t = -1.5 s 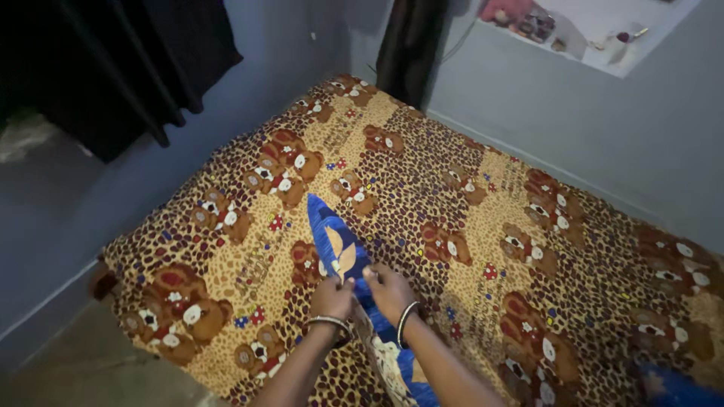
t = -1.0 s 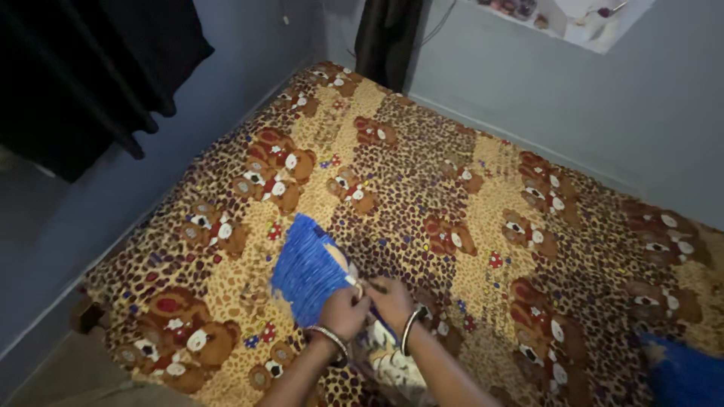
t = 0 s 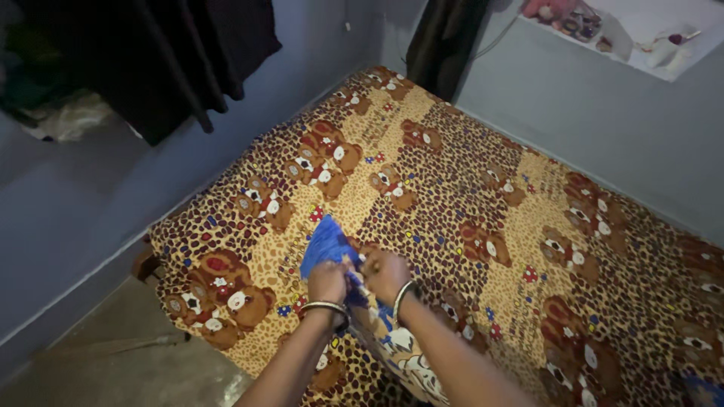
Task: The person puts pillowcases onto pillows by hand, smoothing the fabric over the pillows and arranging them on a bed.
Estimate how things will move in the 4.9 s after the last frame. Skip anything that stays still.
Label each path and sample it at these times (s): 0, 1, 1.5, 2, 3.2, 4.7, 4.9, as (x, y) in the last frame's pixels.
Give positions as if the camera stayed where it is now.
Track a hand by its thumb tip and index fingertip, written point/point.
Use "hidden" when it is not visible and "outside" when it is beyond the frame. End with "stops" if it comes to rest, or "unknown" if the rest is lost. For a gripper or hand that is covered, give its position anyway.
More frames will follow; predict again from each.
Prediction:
pillow in blue floral pillowcase: (371, 317) (431, 337) (420, 335) (424, 337) (425, 330) (448, 346) (443, 328)
left hand: (350, 263)/(349, 275) (357, 262)/(362, 261) (372, 288)/(384, 282) (396, 315)/(405, 299) (437, 320)/(445, 315) (477, 322)/(477, 311) (467, 273)/(457, 268)
right hand: (367, 272)/(368, 271) (394, 299)/(399, 279) (407, 311)/(413, 291) (424, 328)/(432, 304) (483, 345)/(478, 334) (503, 343)/(525, 311) (489, 371)/(508, 336)

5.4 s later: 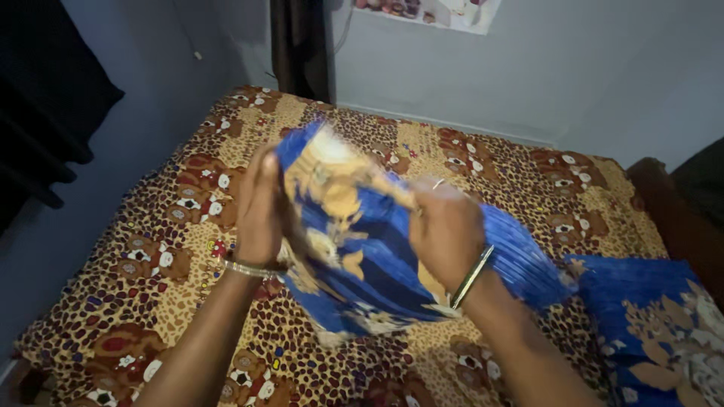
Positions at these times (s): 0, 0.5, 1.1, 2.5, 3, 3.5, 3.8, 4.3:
pillow in blue floral pillowcase: (390, 249) (350, 297) (320, 268) (299, 345) (312, 334) (305, 311) (294, 315) (303, 342)
left hand: (286, 165)/(300, 156) (276, 259)/(273, 242) (264, 253)/(265, 244) (247, 340)/(233, 300) (253, 316)/(233, 303) (210, 282)/(200, 258) (146, 320)/(154, 304) (173, 296)/(156, 279)
right hand: (415, 210)/(409, 198) (359, 329)/(370, 281) (366, 284)/(361, 259) (351, 332)/(337, 305) (373, 305)/(370, 297) (349, 246)/(358, 246) (358, 217)/(369, 220) (324, 244)/(327, 236)

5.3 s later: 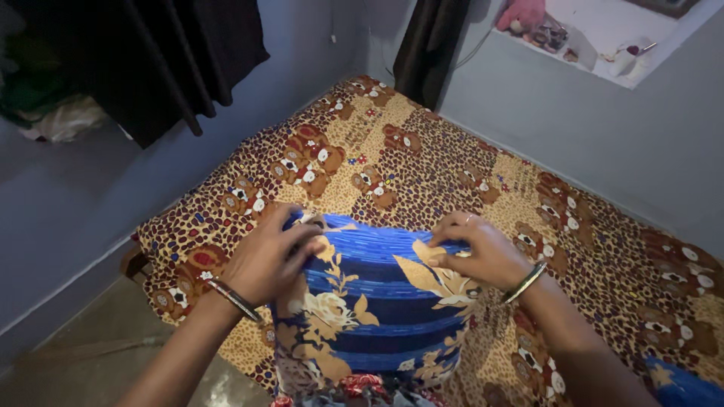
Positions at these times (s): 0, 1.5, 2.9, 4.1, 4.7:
pillow in blue floral pillowcase: (371, 305) (375, 311) (373, 313) (375, 323) (376, 323)
left hand: (321, 249)/(319, 232) (317, 243)/(321, 239) (329, 240)/(328, 206) (341, 250)/(326, 240) (348, 246)/(332, 246)
right hand: (433, 262)/(433, 248) (407, 274)/(420, 267) (457, 253)/(470, 243) (443, 262)/(450, 252) (432, 262)/(430, 254)

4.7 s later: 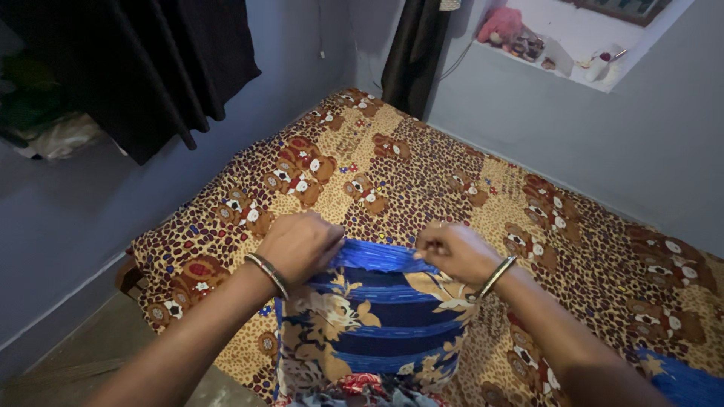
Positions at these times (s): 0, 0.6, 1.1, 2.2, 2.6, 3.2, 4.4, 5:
left hand: (342, 246)/(326, 246) (349, 276)/(335, 268) (314, 274)/(323, 269) (317, 302)/(339, 279) (303, 263)/(318, 256) (306, 273)/(323, 252) (324, 281)/(329, 271) (358, 261)/(358, 248)
right hand: (424, 258)/(421, 251) (370, 290)/(359, 241) (362, 286)/(352, 246) (340, 261)/(333, 243) (341, 255)/(333, 240) (346, 250)/(338, 236) (349, 264)/(352, 252) (383, 252)/(380, 247)

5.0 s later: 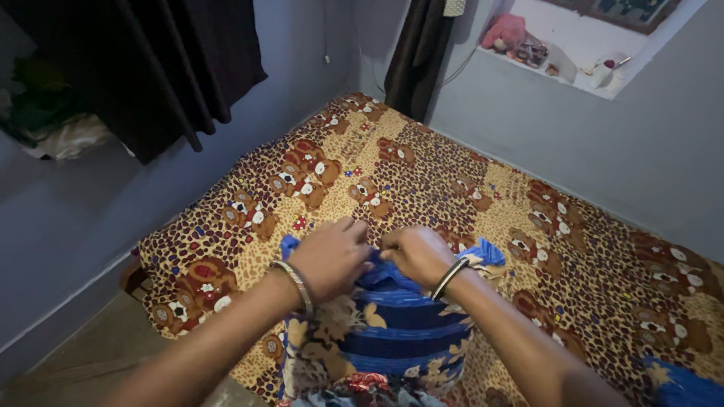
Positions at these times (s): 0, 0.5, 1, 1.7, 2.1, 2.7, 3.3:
pillow in blue floral pillowcase: (379, 322) (380, 324) (377, 326) (375, 320) (370, 318) (369, 311) (370, 306)
left hand: (364, 264)/(364, 251) (375, 270)/(384, 257) (426, 275)/(417, 262) (436, 263)/(431, 250) (447, 249)/(440, 246) (446, 241)/(445, 240) (451, 233)/(457, 230)
right hand: (388, 256)/(386, 251) (421, 282)/(414, 261) (419, 278)/(428, 271) (457, 278)/(471, 268) (443, 257)/(477, 235) (459, 264)/(469, 277) (467, 266)/(473, 277)

